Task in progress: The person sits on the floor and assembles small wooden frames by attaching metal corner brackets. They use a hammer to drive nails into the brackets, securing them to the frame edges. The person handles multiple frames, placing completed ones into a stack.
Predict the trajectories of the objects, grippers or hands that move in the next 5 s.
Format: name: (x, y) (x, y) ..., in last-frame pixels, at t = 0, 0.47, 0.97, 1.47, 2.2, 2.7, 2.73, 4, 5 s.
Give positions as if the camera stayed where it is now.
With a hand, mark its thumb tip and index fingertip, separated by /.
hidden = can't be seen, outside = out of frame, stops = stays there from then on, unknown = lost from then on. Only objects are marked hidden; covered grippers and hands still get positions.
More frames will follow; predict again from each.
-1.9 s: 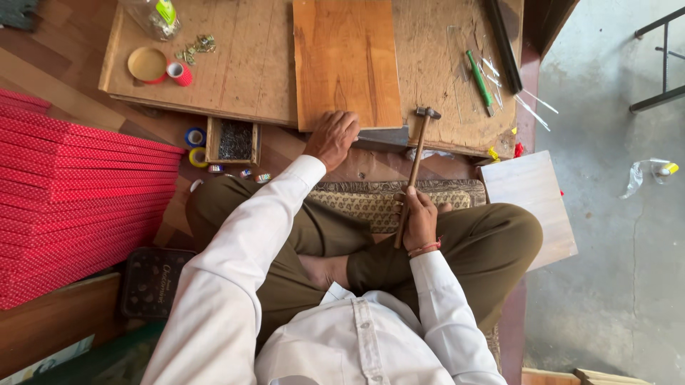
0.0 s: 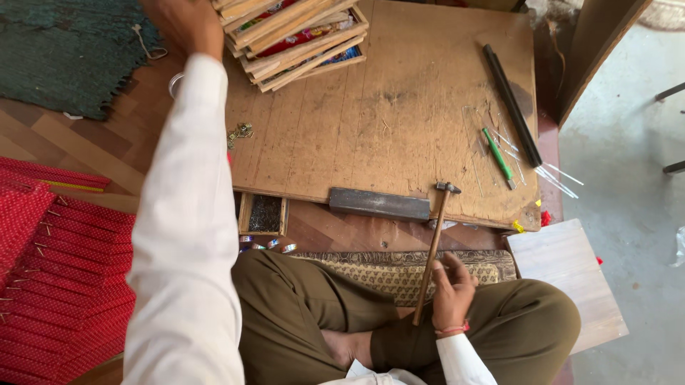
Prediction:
frame with blue-red deity picture and wood-grain back: (567, 283) (556, 275) (564, 279) (682, 257) (475, 180) (368, 140) (368, 141) (366, 147) (372, 159)
small metal hanger bracket: hidden hidden hidden hidden hidden hidden hidden (299, 84) (361, 119)
right hand: (439, 264)/(445, 253) (620, 318)/(640, 337) (624, 330)/(616, 330) (586, 220)/(613, 231) (436, 177)/(466, 147) (391, 131)/(415, 81) (392, 130)/(415, 79) (395, 131)/(410, 103) (370, 118)/(371, 108)

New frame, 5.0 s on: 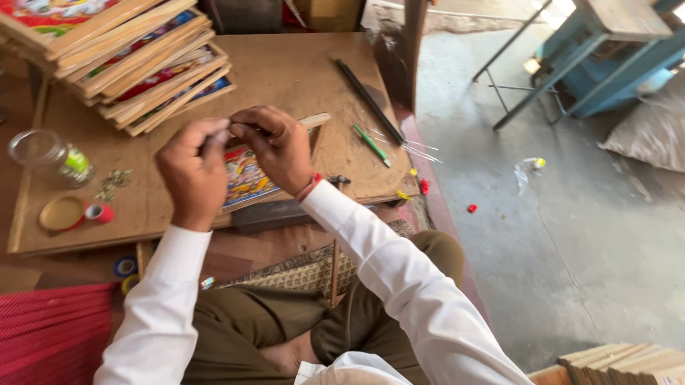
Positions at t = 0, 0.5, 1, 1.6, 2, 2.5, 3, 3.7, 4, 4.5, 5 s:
frame with blue-red deity picture and wood-grain back: (255, 166) (258, 167) (269, 153) (264, 151) (265, 149) (269, 148) (272, 146) (274, 144) (274, 142) (273, 144) (266, 145)
small metal hanger bracket: (229, 130) (230, 128) (240, 121) (252, 114) (248, 111) hidden hidden hidden hidden hidden hidden
left hand: (221, 130)/(221, 120) (230, 132)/(223, 125) (231, 136)/(240, 120) (240, 124)/(237, 126) (242, 124)/(240, 124) (241, 117)/(241, 111) (239, 114)/(238, 112) (238, 112)/(236, 107) (237, 111)/(238, 103) (238, 118)/(249, 101) (239, 115)/(244, 97)
right hand: (238, 128)/(236, 120) (244, 128)/(241, 118) (291, 103)/(290, 98) (265, 103)/(263, 103) (262, 100)/(258, 101) (270, 93)/(261, 97) (262, 86)/(256, 93) (262, 88)/(264, 86) (263, 87)/(263, 87) (270, 94)/(268, 89) unknown

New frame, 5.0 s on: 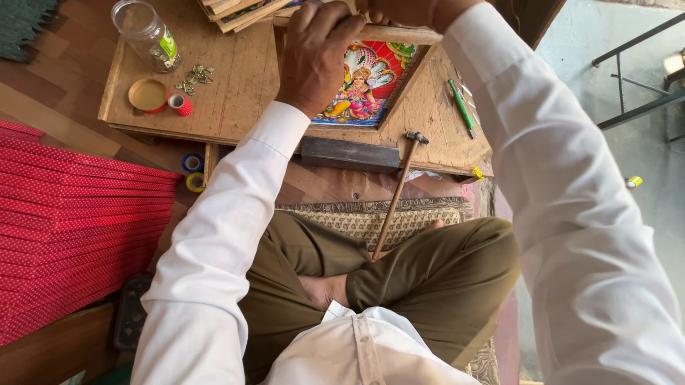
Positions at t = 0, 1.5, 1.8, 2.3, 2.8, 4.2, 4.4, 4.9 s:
small wooden-handled hammer: (396, 197) (396, 197) (399, 191) (400, 188) (400, 188) (401, 186) (386, 183) (374, 186)
frame with blue-red deity picture and wood-grain back: (355, 77) (348, 68) (335, 107) (337, 118) (337, 118) (339, 123) stops
frame with red deity picture and orange back: hidden outside outside (486, 205) outside stops
left hand: (345, 33)/(359, 11) (325, 85)/(339, 78) (328, 152)/(336, 149) (228, 174)/(238, 167) (231, 171)/(236, 168) (341, 147)/(341, 147) stops

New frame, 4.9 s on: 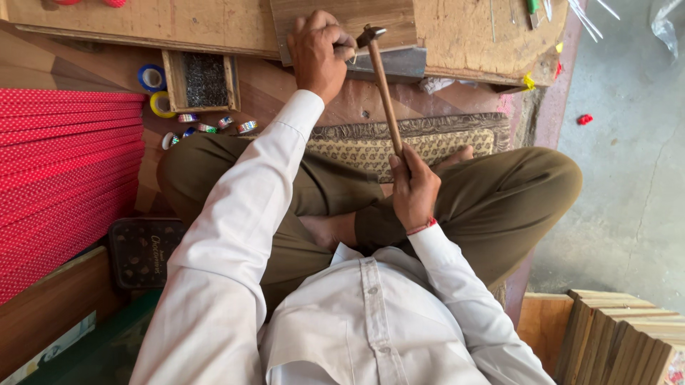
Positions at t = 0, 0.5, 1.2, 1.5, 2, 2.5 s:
small wooden-handled hammer: (390, 115) (387, 113) (403, 102) (390, 117) (407, 105) (432, 109)
frame with blue-red deity picture and wood-grain back: (345, 9) (344, 10) (348, 9) (349, 8) (348, 11) outside
left hand: (350, 48)/(349, 49) (352, 48)/(347, 49) (336, 44)/(335, 43) (337, 45)/(337, 44) (335, 46)/(334, 45) (346, 62)/(345, 57)
right hand: (395, 158)/(405, 143) (396, 156)/(405, 140) (407, 155)/(416, 139) (408, 154)/(418, 140) (407, 152)/(411, 141) (426, 130)/(414, 131)

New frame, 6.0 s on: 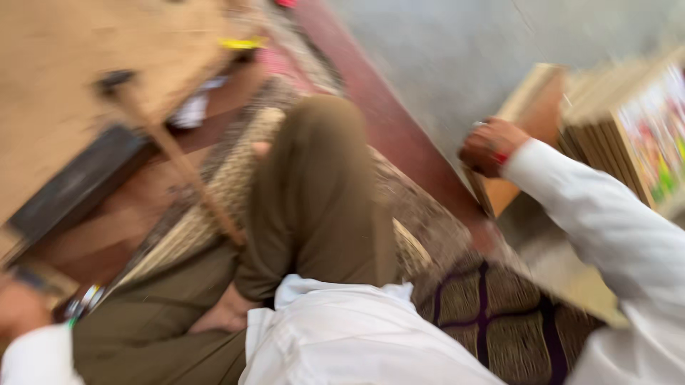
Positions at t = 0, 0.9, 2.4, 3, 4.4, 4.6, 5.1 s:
frame with red deity picture and grey back: hidden (156, 98) outside outside outside outside outside
frame with red deity picture and orange back: hidden (81, 186) outside stops
right hand: (475, 158)/(478, 159) (280, 113)/(273, 107) outside outside outside outside outside

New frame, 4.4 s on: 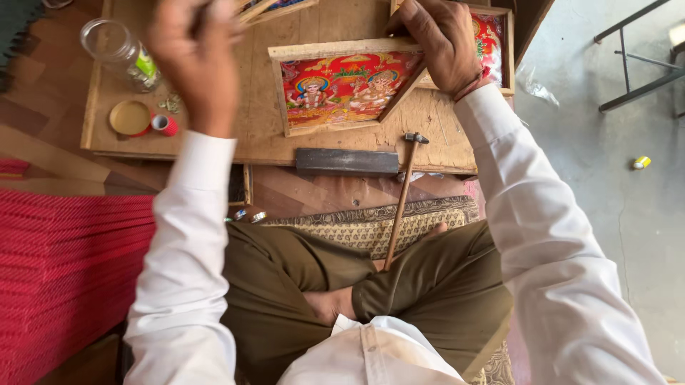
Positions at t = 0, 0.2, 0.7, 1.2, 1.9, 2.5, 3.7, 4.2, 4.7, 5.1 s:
frame with red deity picture and grey back: (342, 88) (350, 92) (351, 98) (349, 89) (351, 90) (353, 84) (353, 83) (358, 83) (334, 101) (321, 111)
small metal hanger bracket: hidden (367, 10) outside (371, 12) (355, 33) hidden hidden (356, 22) (343, 116) (338, 159)
left hand: (226, 7)/(227, 13) (357, 11)/(358, 7) (350, 50)/(347, 33) (334, 48)/(337, 40) (339, 52)/(338, 49) (338, 40)/(341, 36) stops
right hand: (406, 13)/(395, 27) (389, 20)/(402, 30) (371, 6)/(369, 1) (380, 12)/(378, 1) (376, 26)/(371, 26) (373, 14)/(368, 13) (378, 16)/(376, 14) (431, 17)/(429, 15) (385, 216)/(395, 197) (395, 211)/(396, 202)

